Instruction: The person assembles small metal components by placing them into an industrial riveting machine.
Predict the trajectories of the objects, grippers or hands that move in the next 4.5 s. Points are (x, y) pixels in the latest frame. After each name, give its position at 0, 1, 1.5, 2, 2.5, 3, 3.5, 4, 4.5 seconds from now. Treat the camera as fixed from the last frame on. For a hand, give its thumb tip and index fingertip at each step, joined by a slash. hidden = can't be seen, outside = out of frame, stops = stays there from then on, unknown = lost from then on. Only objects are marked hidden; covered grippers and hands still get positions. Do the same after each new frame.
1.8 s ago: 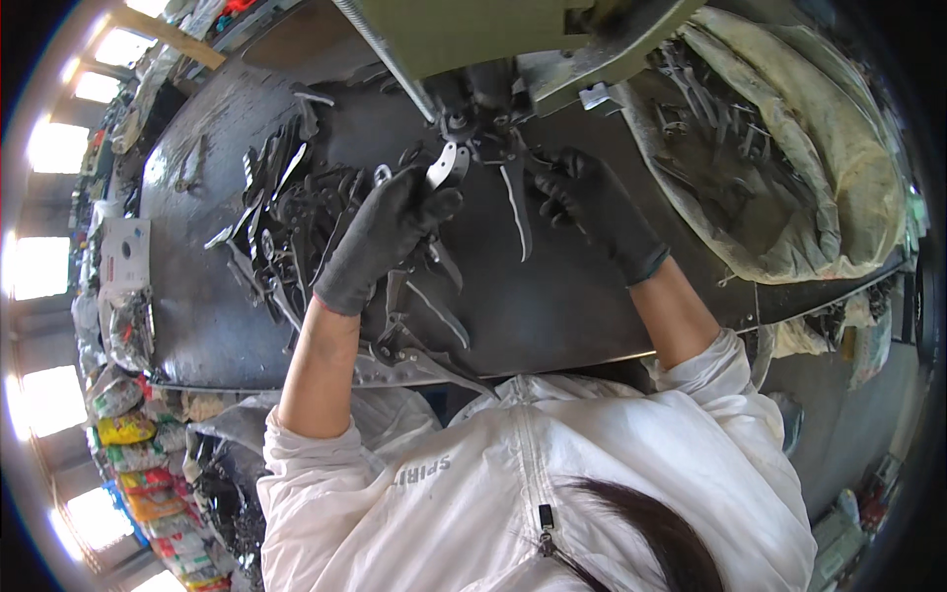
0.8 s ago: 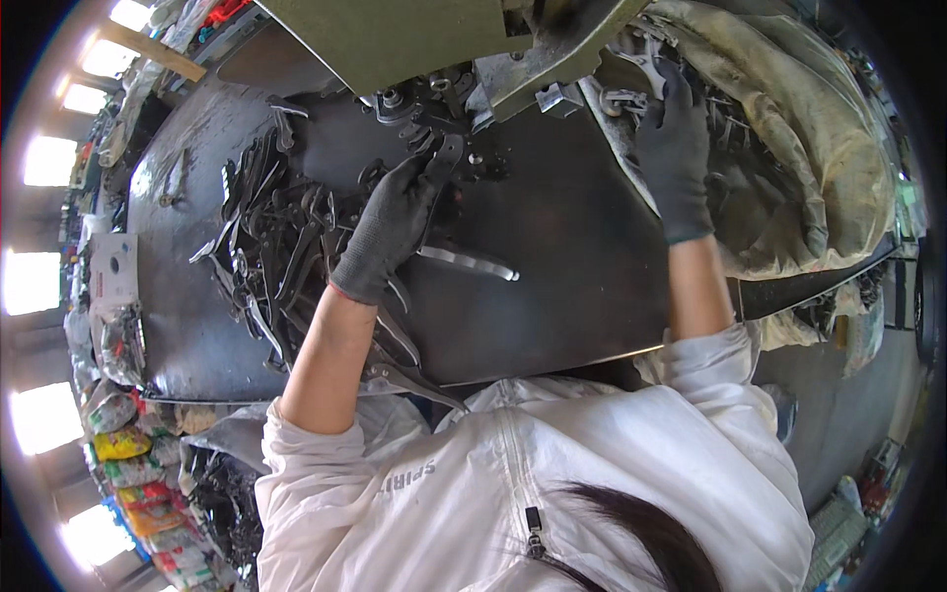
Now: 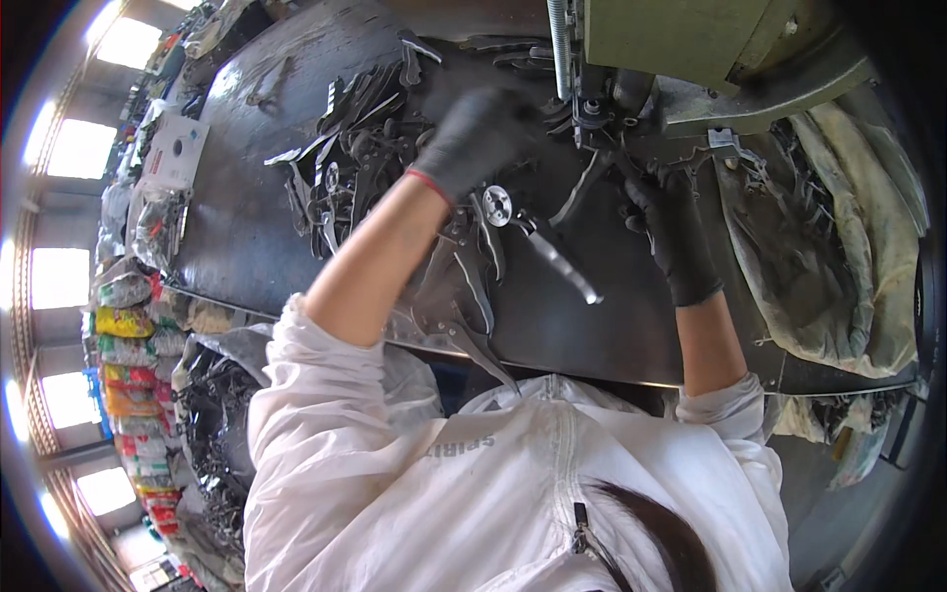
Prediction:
steel plier handle: (583, 184) (591, 189) (595, 203) (599, 235) (526, 237) (526, 237) (526, 237) (526, 237) hidden
steel plier handle: hidden hidden (510, 159) (607, 192) (571, 156) (583, 158) (584, 184) (591, 205) (530, 264)
plier body with clamp jaw: (621, 160) (627, 163) (635, 176) (582, 199) (522, 228) (522, 228) (522, 228) (522, 228) hidden
plier body with clamp jaw: hidden (747, 159) (747, 159) (747, 159) (724, 156) (629, 156) (625, 160) (618, 173) (593, 207)
left hand: (532, 120)/(533, 119) (367, 57)/(368, 44) (517, 185)/(523, 177) (585, 207)/(584, 183) (577, 167)/(581, 170) (589, 162)/(599, 163) (546, 101)/(553, 92) (497, 92)/(515, 76) (602, 229)/(614, 189)
right hand: (631, 181)/(627, 170) (627, 173)/(622, 169) (628, 195)/(625, 186) (648, 184)/(648, 159) (725, 165)/(718, 150) (630, 170)/(627, 161) (630, 180)/(620, 170) (622, 191)/(614, 182) (677, 167)/(663, 148)

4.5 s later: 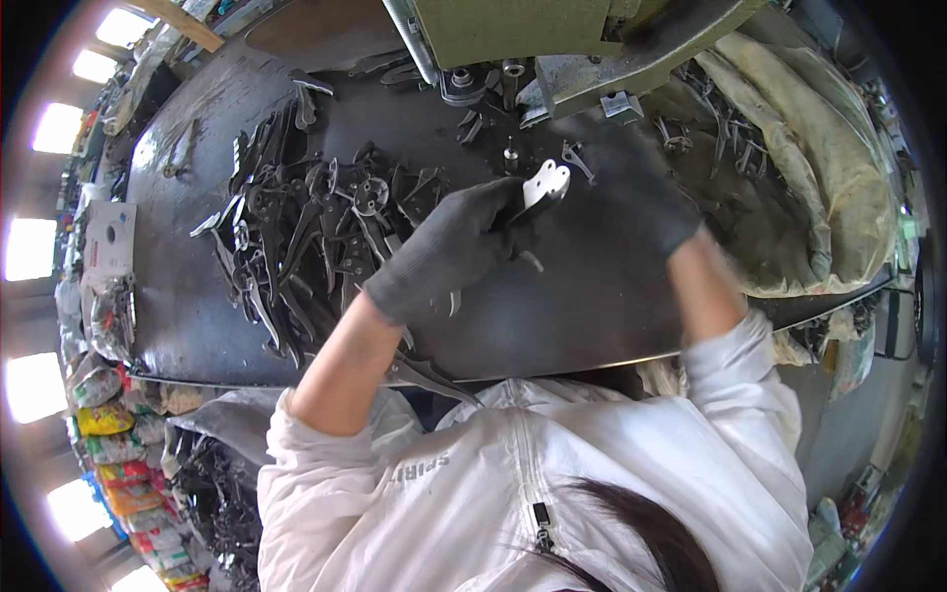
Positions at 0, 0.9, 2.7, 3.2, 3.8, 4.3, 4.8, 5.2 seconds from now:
steel bowl: hidden hidden (753, 367) (753, 367) (741, 387) hidden hidden hidden
steel plier handle: (533, 197) (494, 154) (449, 176) (597, 100) stops
steel plier handle: hidden hidden (372, 129) (516, 190) (479, 189) (440, 176) (461, 176) (452, 187)
plier body with clamp jaw: (516, 206) (485, 274) (485, 274) hidden hidden hidden hidden hidden
plier body with clamp jaw: (580, 157) (548, 142) (520, 151) (552, 148) stops
left hand: (522, 229)/(528, 185) (504, 162)/(509, 156) (375, 154)/(393, 150) (518, 229)/(513, 225) (502, 222)/(489, 205) (457, 205)/(446, 179) (476, 206)/(460, 206) (467, 222)/(444, 216)
right hand: (593, 145)/(576, 129) (536, 138)/(530, 129) (508, 184)/(504, 177) (776, 345)/(787, 337) (727, 414)/(724, 406) unknown

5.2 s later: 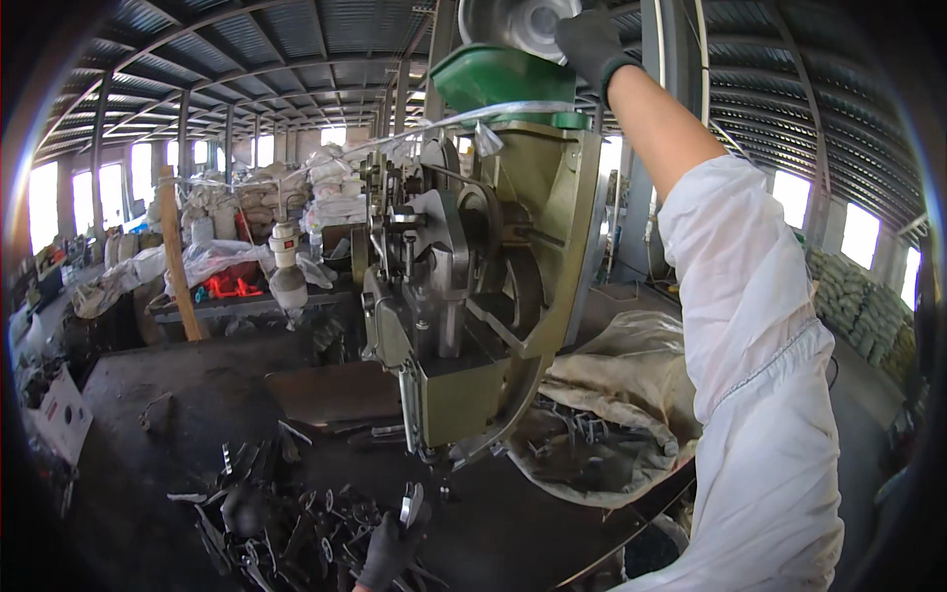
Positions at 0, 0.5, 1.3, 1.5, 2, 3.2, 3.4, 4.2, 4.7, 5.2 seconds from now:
steel bowl: (521, 21) (762, 401) (646, 558) (656, 555) hidden hidden hidden hidden hidden hidden
steel plier handle: (482, 443) (482, 443) (482, 443) (482, 443) hidden (437, 487) (433, 487) (434, 489) (431, 503) (434, 511)
steel plier handle: (411, 506) (398, 493) (428, 496) (431, 496) (425, 499) (419, 478) (412, 477) (414, 479) (404, 481) (404, 494)
left hand: (425, 523)/(407, 525) (415, 519)/(411, 507) (449, 515)/(439, 515) (449, 516)/(440, 513) (443, 517)/(439, 511) (437, 487)/(435, 484) (429, 490)/(429, 487) (437, 485)/(442, 487) (427, 496)/(422, 496) (411, 500)/(414, 500)
right hand: (571, 27)/(577, 23) (773, 430)/(771, 419) (646, 584)/(660, 574) (660, 569)/(656, 567) (565, 480)/(560, 479) (470, 472)/(464, 468) (462, 478)/(456, 474) (463, 478)/(456, 474) (457, 489)/(453, 485) (462, 487)/(457, 486)

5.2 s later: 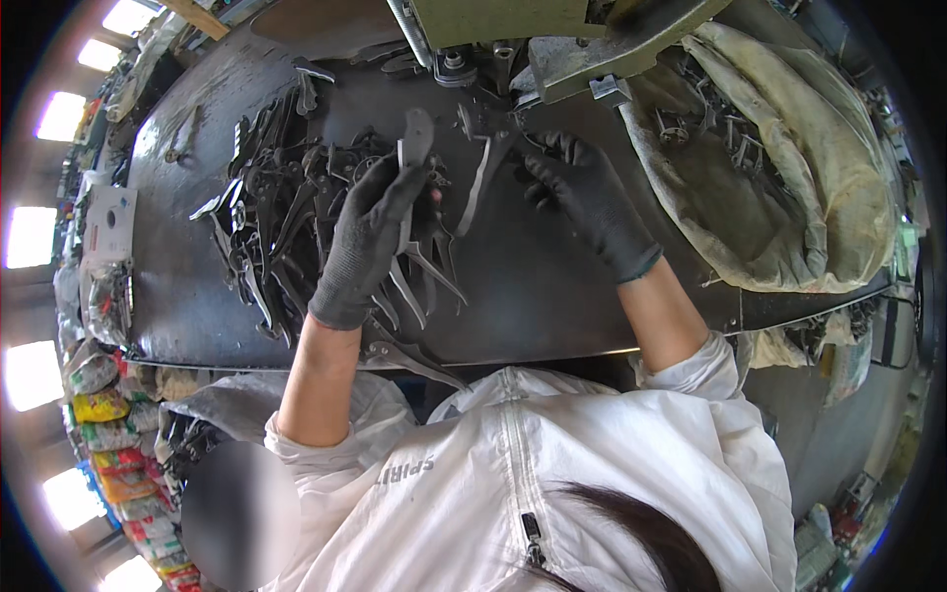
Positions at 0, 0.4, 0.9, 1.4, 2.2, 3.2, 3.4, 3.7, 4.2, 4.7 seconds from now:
steel plier handle: (481, 181) (486, 203) (493, 232) (493, 232) (493, 232) (493, 232) (493, 232) (493, 232) (493, 232) hidden
steel plier handle: (413, 155) (521, 147) (472, 169) (496, 139) (493, 143) (486, 170) (483, 176) (508, 193) (467, 172) (490, 237)
steel plier handle: hidden hidden hidden hidden hidden hidden hidden (215, 247) (361, 156) (478, 167)
plier body with clamp jaw: (521, 141) (536, 155) hidden hidden hidden hidden hidden hidden hidden hidden
plier body with round disc jaw: hidden hidden (733, 117) (718, 82) (512, 119) (498, 122) (506, 122) (506, 141) (514, 138) (504, 232)
left hand: (420, 168)/(434, 165) (519, 163)/(526, 162) (472, 174)/(476, 171) (497, 142)/(502, 146) (495, 150)/(504, 139) (234, 229)/(226, 225) (248, 270)/(233, 261) (242, 281)/(234, 267) (351, 196)/(356, 166) (490, 184)/(489, 175)
right hand: (532, 152)/(526, 146) (535, 161)/(526, 158) (715, 112)/(730, 105) (713, 107)/(708, 100) (547, 150)/(538, 136) (540, 152)/(534, 139) (546, 152)/(540, 136) (542, 166)/(533, 155) (523, 165)/(516, 157) (688, 117)/(680, 98)

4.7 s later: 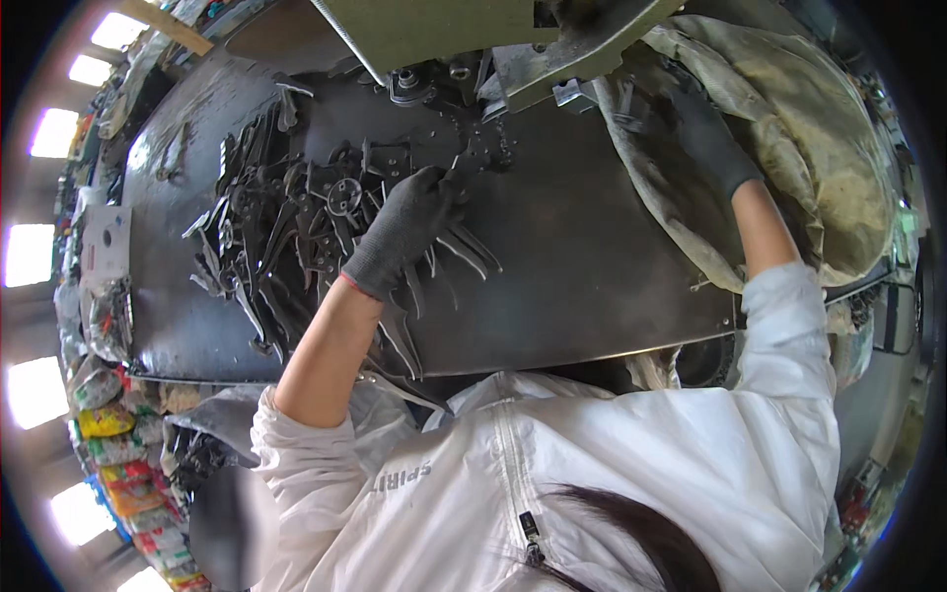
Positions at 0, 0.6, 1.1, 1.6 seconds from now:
steel plier handle: (448, 181) (464, 148) (466, 164) (447, 181)
dark steel plier body: (651, 101) (523, 137) (511, 163) (507, 162)
left hand: (461, 196)/(461, 186) (461, 162)/(472, 160) (448, 175)/(436, 143) (385, 146)/(373, 121)
right hand: (666, 110)/(657, 91) (510, 129)/(507, 124) (494, 155)/(498, 146) (495, 151)/(494, 142)

